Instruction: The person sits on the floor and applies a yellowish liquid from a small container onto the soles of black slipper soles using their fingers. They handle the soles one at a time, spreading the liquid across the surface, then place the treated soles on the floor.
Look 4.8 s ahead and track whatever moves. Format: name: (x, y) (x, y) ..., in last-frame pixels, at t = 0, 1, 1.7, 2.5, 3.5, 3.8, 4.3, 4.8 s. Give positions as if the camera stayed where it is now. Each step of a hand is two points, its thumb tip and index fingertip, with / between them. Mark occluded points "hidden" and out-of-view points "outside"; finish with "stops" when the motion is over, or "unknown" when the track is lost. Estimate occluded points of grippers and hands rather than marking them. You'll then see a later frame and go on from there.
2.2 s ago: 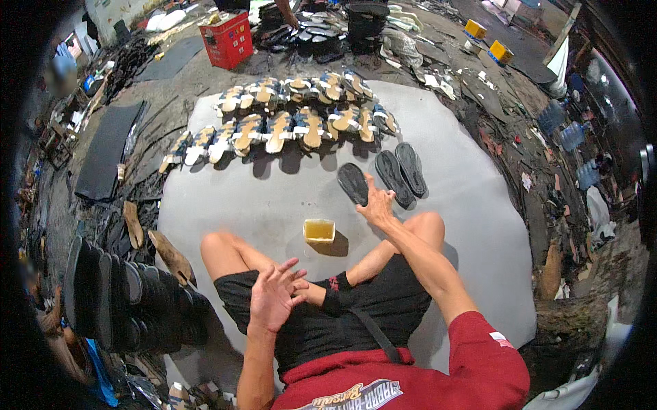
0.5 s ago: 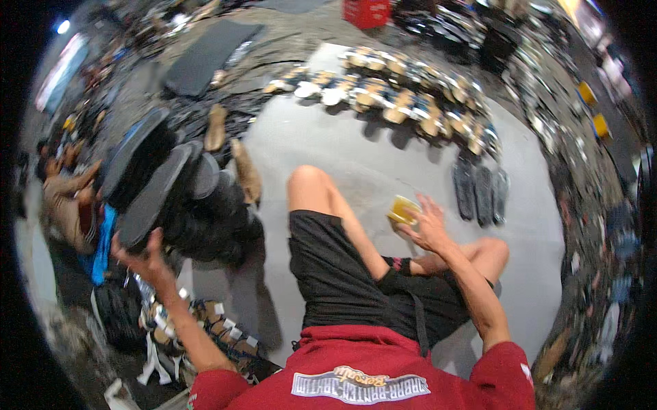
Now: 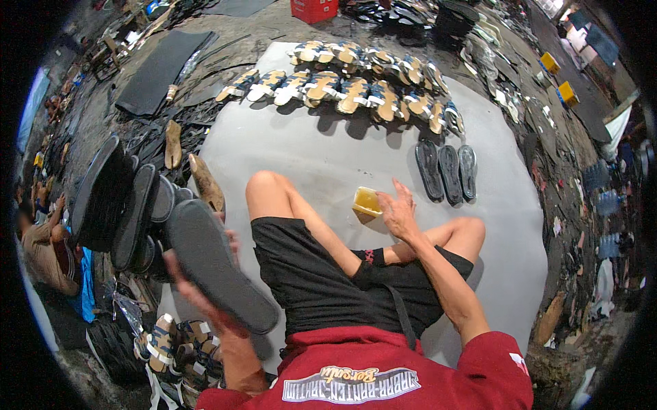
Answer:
black slipper sole: (218, 266) (325, 245) (327, 253) (317, 260) (297, 246) (295, 240) (327, 242) (324, 248)
left hand: (166, 251)/(203, 216) (289, 240)/(310, 219) (288, 234)/(320, 215) (289, 213)/(320, 194) (266, 223)/(306, 212) (266, 220)/(301, 205) (296, 216)/(325, 205) (298, 216)/(330, 206)
right hand: (379, 204)/(377, 195) (342, 223)/(333, 179) (336, 231)/(328, 185) (326, 247)/(309, 206) (372, 211)/(368, 202) (390, 204)/(391, 197) (340, 235)/(325, 203) (345, 229)/(334, 194)

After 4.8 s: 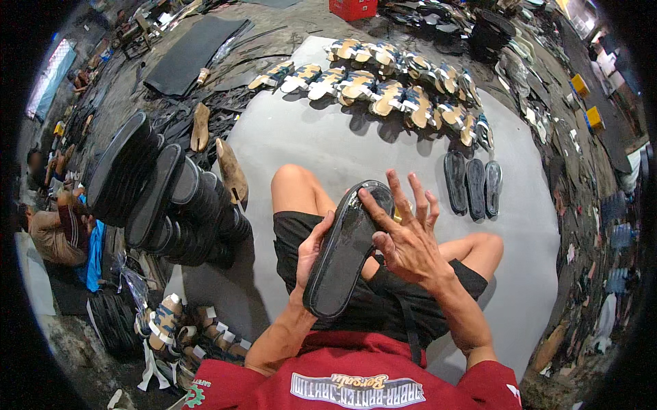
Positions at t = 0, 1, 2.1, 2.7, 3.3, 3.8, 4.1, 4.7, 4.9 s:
black slipper sole: (346, 249) (341, 242) (355, 241) (345, 252) (317, 261) (346, 258) (335, 247) (341, 276) (329, 278)
left hand: (325, 215)/(359, 208) (324, 214)/(353, 206) (336, 211)/(362, 212) (310, 241)/(330, 207) (270, 218)/(304, 198) (294, 212)/(319, 185) (297, 219)/(317, 185) (318, 207)/(352, 191) (320, 205)/(358, 199)
right hand: (371, 234)/(363, 197) (348, 281)/(330, 244) (343, 314)/(313, 295) (345, 268)/(375, 181) (399, 211)/(400, 199) (380, 243)/(353, 199) (340, 259)/(339, 205) (352, 243)/(340, 203) (358, 246)/(342, 208)

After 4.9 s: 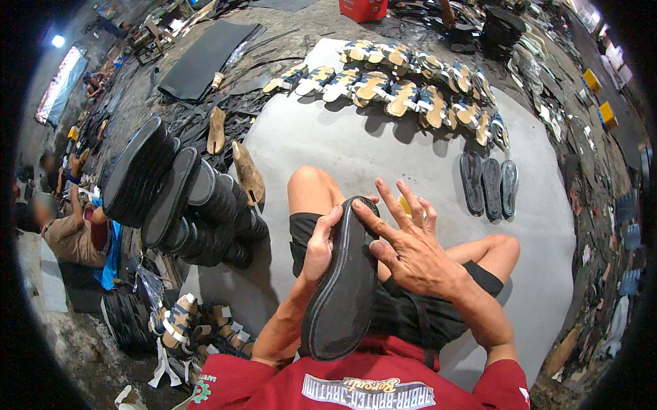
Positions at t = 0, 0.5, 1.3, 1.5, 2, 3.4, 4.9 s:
black slipper sole: (344, 279) (337, 279) (310, 224) (350, 245) (341, 225) (345, 234) (363, 227)
left hand: (335, 206)/(373, 200) (333, 205)/(369, 203) (259, 187)/(297, 171) (302, 222)/(339, 215) (309, 222)/(344, 209) (335, 219)/(361, 211) (335, 216)/(366, 212)
right hand: (372, 247)/(356, 209) (368, 268)/(347, 233) (419, 218)/(407, 179) (417, 212)/(416, 202) (434, 208)/(417, 210) (363, 271)/(351, 234) (390, 249)/(379, 219)

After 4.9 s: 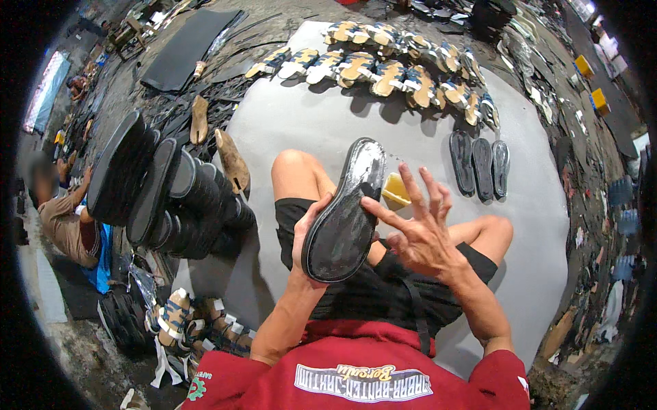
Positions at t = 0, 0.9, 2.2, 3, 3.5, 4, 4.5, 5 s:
black slipper sole: (346, 212) (361, 199) (440, 151) stops
black slipper sole: (152, 191) (152, 191) (154, 192) (269, 232) (342, 213) (345, 215) (351, 216) (355, 223)
left hand: (321, 200)/(354, 194) (325, 197)/(353, 197) (156, 223)/(120, 226) (278, 247)/(236, 206) (287, 203)/(347, 182) (310, 221)/(339, 199) (315, 203)/(348, 188) (322, 194)/(360, 188)
right hand: (380, 233)/(368, 201) (388, 226)/(393, 175) (440, 183)/(451, 161) (412, 199)/(408, 195) (430, 177)/(378, 140) (360, 209)/(367, 147) (363, 204)/(362, 149) (367, 205)/(358, 158)

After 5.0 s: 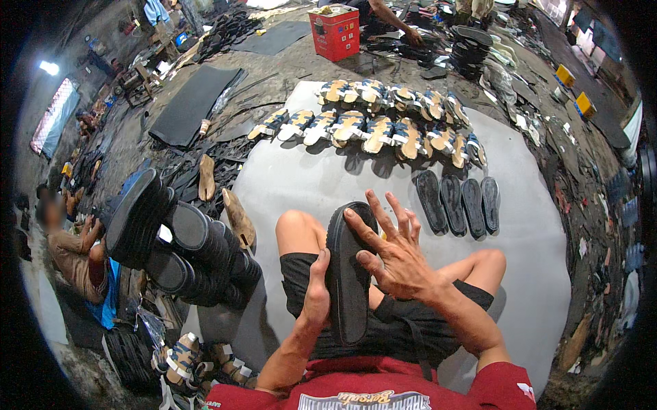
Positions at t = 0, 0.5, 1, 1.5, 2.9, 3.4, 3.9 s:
black slipper sole: (350, 273) (347, 278) (344, 283) (343, 278) (346, 254) (340, 265) (341, 266)
left hand: (318, 249)/(352, 242) (323, 245)/(356, 243) (325, 243)/(357, 245) (317, 242)/(350, 238) (315, 245)/(341, 232) (315, 247)/(342, 240) (321, 249)/(341, 240)
right hand: (356, 256)/(347, 216) (361, 264)/(347, 230) (361, 281)/(343, 250) (351, 315)/(328, 289) (364, 276)/(347, 244) (357, 269)/(345, 236) (348, 304)/(331, 271)

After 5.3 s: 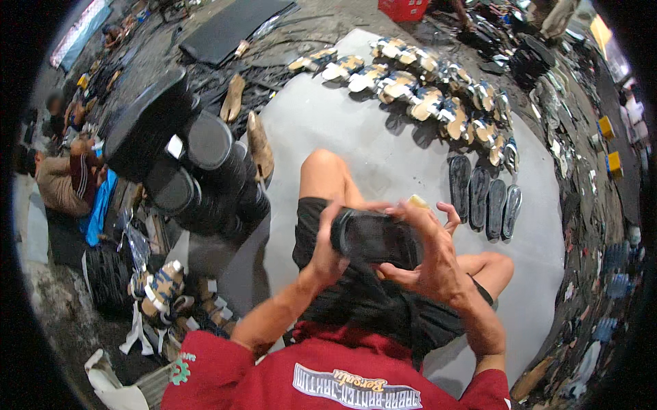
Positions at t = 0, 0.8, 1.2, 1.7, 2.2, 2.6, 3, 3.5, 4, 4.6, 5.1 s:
black slipper sole: (377, 238) (368, 239) (370, 270) (340, 274) (329, 245) (331, 220) (343, 218) (370, 223) (367, 229) (367, 234) (366, 226)
left hand: (343, 205)/(372, 192) (331, 218)/(367, 192) (345, 205)/(385, 197) (348, 191)/(386, 202) (332, 169)/(370, 174) (304, 201)/(343, 200) (320, 200)/(363, 201) (350, 204)/(392, 205) (347, 210)/(385, 213) (350, 211)/(380, 212) (351, 205)/(380, 205)
right hand: (381, 269)/(394, 206) (362, 269)/(369, 208) (368, 259)/(371, 204) (373, 259)/(366, 213) (402, 262)/(390, 210) (429, 219)/(427, 211) (427, 220)/(422, 207) (462, 210)/(417, 195) (404, 233)/(401, 194) (386, 247)/(379, 210) (373, 261)/(367, 221)

